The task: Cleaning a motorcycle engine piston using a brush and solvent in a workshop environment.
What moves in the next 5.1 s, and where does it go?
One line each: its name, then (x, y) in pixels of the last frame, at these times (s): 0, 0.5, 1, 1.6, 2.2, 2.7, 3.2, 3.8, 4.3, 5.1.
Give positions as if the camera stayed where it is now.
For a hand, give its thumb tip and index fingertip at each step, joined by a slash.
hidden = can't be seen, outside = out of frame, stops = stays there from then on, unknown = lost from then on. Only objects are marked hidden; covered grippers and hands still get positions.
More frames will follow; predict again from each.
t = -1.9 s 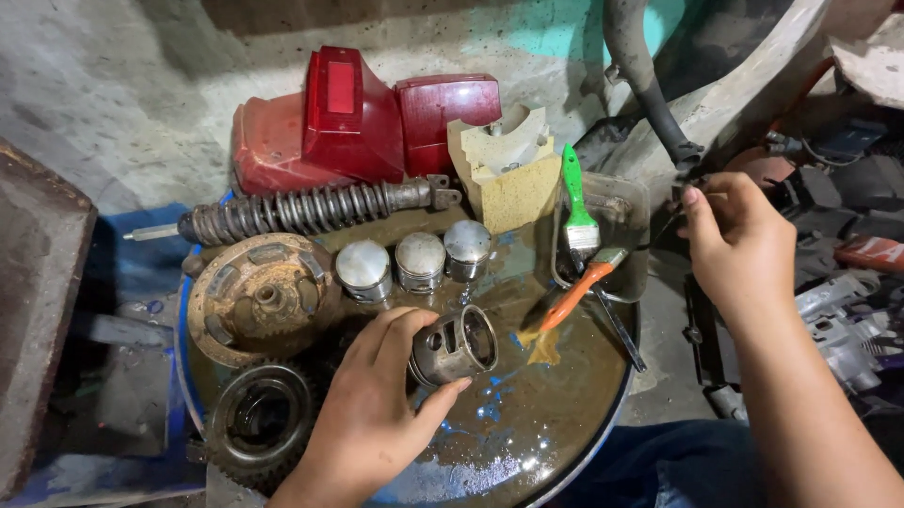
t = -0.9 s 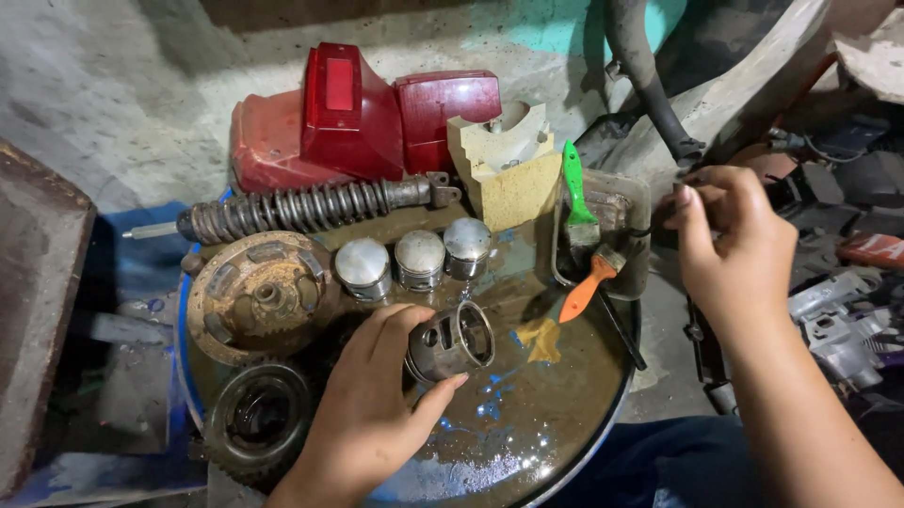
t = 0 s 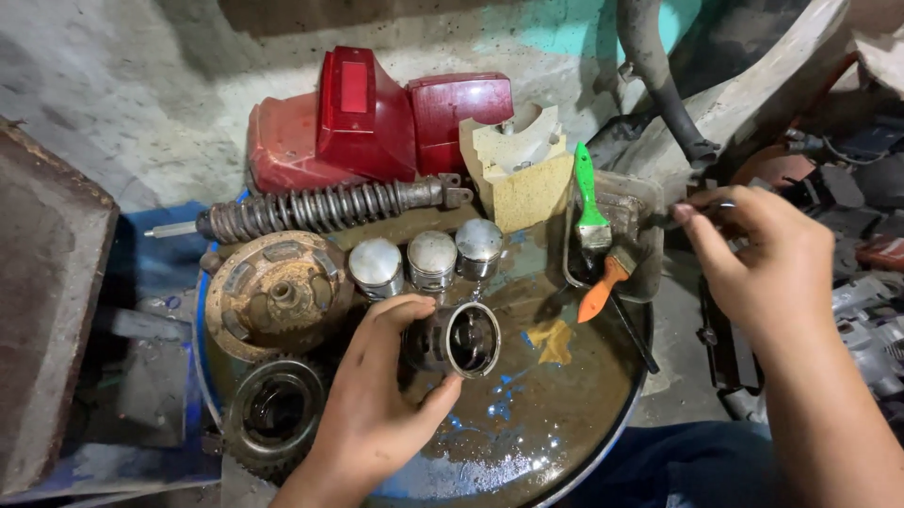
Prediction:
dirty metal piston: (455, 341) (455, 356) (453, 394) (465, 408) (467, 396) (470, 405) (472, 414) (467, 409) (466, 398) (457, 385)
thin black-handled cleaning brush: (672, 219) (659, 264) (527, 342) (547, 331) (550, 330) (530, 364) (556, 349) (543, 353) (541, 352) (525, 351)
left hand: (450, 374)/(429, 309) (455, 389)/(438, 325) (464, 435)/(434, 367) (476, 442)/(451, 373) (474, 431)/(446, 360) (476, 447)/(452, 368) (483, 452)/(470, 374) (469, 451)/(453, 371) (469, 440)/(445, 359) (461, 424)/(437, 352)
right hand: (684, 209)/(690, 209) (722, 232)/(700, 213) (555, 309)/(534, 322) (571, 303)/(558, 320) (583, 304)/(570, 315) (555, 340)/(537, 351) (591, 329)/(572, 336) (573, 341)/(555, 346) (574, 340)/(556, 342) (545, 334)/(533, 336)

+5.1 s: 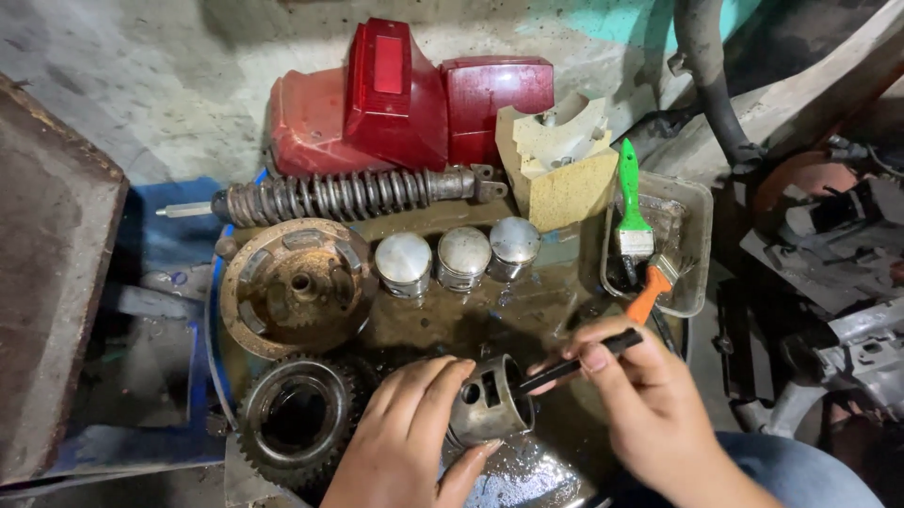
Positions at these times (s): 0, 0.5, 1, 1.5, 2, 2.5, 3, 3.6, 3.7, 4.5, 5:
dirty metal piston: (490, 401) (496, 402) (488, 398) (489, 397) (497, 400) (473, 380) (487, 391) (499, 405) (503, 408) (499, 402) (500, 399)
thin black-handled cleaning brush: (565, 368) (599, 347) (564, 375) (643, 324) (623, 311) (622, 324) (590, 344) (580, 379) (618, 365) (573, 373) (607, 349)
left hand: (493, 443)/(470, 363) (499, 445)/(475, 362) (492, 441)/(470, 356) (491, 437)/(477, 372) (488, 445)/(482, 383) (488, 420)/(452, 356) (493, 437)/(467, 366) (497, 449)/(483, 369) stops
right hand: (589, 352)/(573, 352) (650, 324)/(630, 322) (596, 362)/(575, 359) (701, 301)/(680, 296) (680, 296)/(659, 299) (710, 285)/(664, 289) (636, 325)/(604, 323) (614, 370)/(588, 371) (657, 350)/(629, 345) (600, 358)/(572, 367) (654, 332)/(622, 341)

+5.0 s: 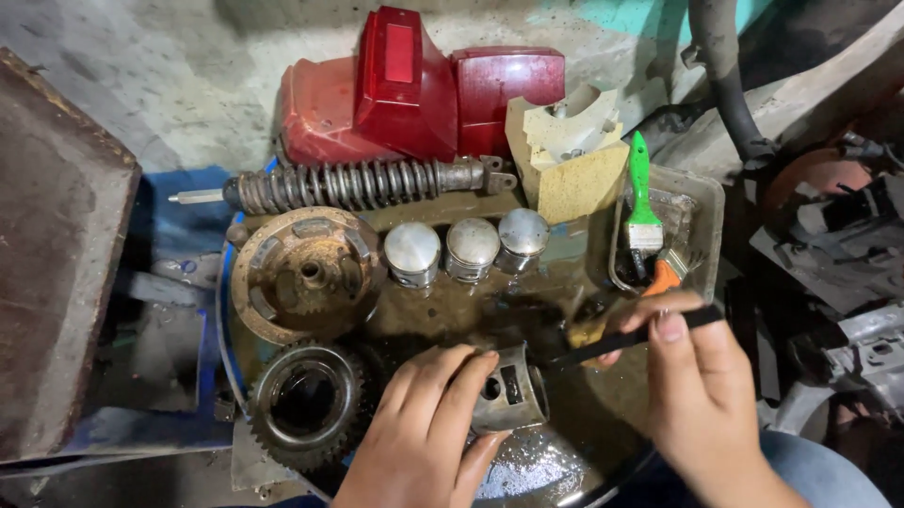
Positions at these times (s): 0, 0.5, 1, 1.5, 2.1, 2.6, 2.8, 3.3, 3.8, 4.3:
dirty metal piston: (506, 389) (501, 388) (510, 392) (506, 393) (504, 403) (512, 424) (504, 415) (504, 410) stops
thin black-handled cleaning brush: (614, 341) (576, 362) (620, 353) (599, 360) (600, 380) (646, 388) (610, 410) (615, 379) (596, 392) (628, 360)
left hand: (504, 437)/(494, 357) (500, 433)/(489, 356) (513, 434)/(493, 354) (508, 436)/(494, 354) (507, 451)/(490, 363) (506, 478)/(494, 380) (500, 467)/(490, 377) (504, 456)/(503, 370) (504, 458)/(491, 373) (499, 453)/(494, 370)
right hand: (662, 325)/(630, 333) (614, 350)/(584, 351) (664, 338)/(634, 337) (636, 343)/(605, 346) (633, 370)/(591, 377) (697, 388)/(644, 382) (634, 414)/(590, 412) (657, 368)/(621, 362) (627, 385)/(587, 385) (680, 349)/(642, 348)

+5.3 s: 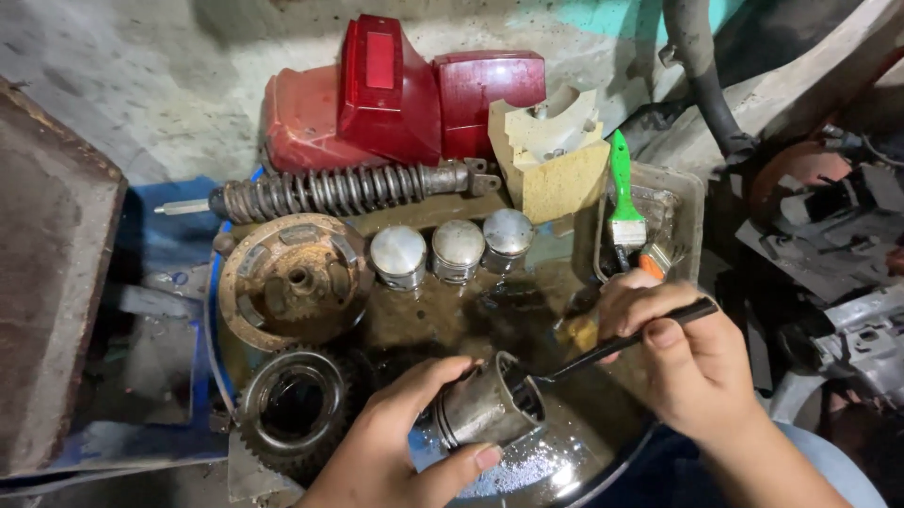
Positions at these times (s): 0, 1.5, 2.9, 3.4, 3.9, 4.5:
thin black-handled cleaning brush: (607, 347) (556, 358) (570, 354) (591, 342) (574, 353) (574, 357)
left hand: (486, 452)/(475, 365) (485, 436)/(474, 359) stops
right hand: (658, 331)/(623, 334) (581, 339)/(555, 347) (601, 337)/(571, 351) (637, 318)/(601, 328) (609, 337)/(572, 349) (599, 339)/(569, 347)

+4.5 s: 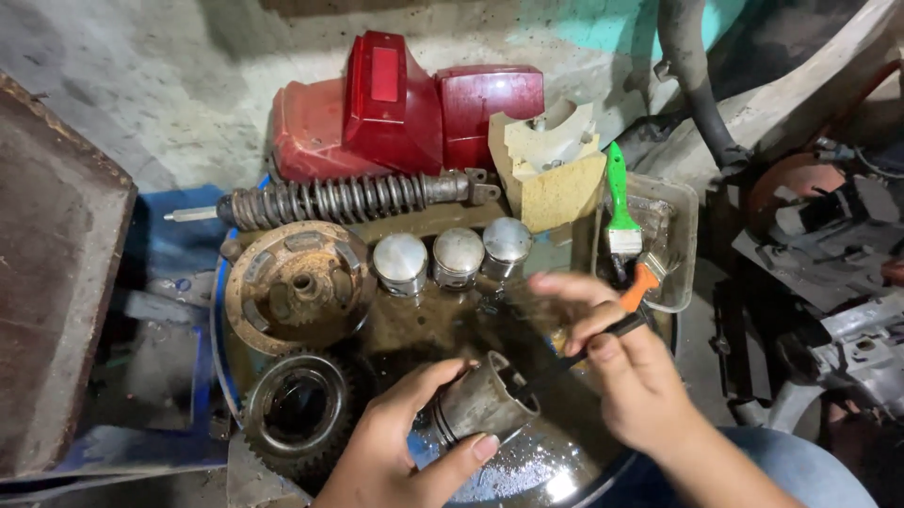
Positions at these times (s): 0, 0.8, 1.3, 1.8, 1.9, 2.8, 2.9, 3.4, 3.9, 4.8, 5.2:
thin black-handled cleaning brush: (569, 361) (581, 352) (590, 350) (567, 374) (597, 347) (558, 367) (574, 355) (580, 350) (567, 356) (564, 365) (558, 368)
right hand: (593, 344)/(565, 352) (614, 337)/(578, 346) (637, 334)/(606, 338) (592, 370)/(569, 369) (643, 332)/(609, 338) (585, 346)/(568, 352) (614, 332)/(589, 334) (615, 327)/(594, 332) (607, 337)/(583, 342) (595, 346)/(571, 360) (587, 348)/(568, 355)

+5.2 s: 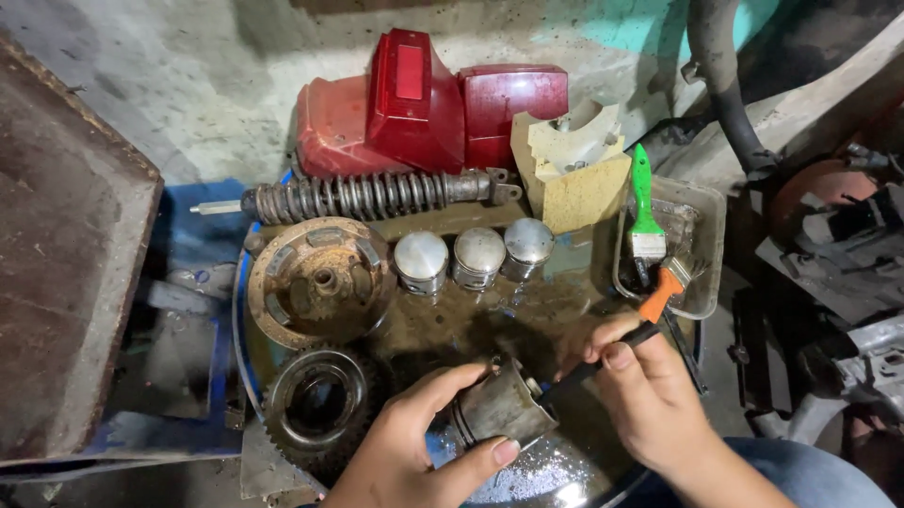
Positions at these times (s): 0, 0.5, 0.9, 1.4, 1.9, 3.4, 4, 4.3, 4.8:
thin black-handled cleaning brush: (582, 373) (620, 348) (608, 350) (584, 362) (616, 344) (589, 364) (630, 339) (618, 346) (597, 358)
right hand: (614, 353)/(593, 360) (678, 317)/(653, 319) (648, 330)/(629, 328) (614, 342)/(590, 346) (675, 315)/(647, 313) (623, 343)/(596, 355) (686, 314)/(659, 313) (666, 322)/(637, 322) (622, 343)/(597, 349)

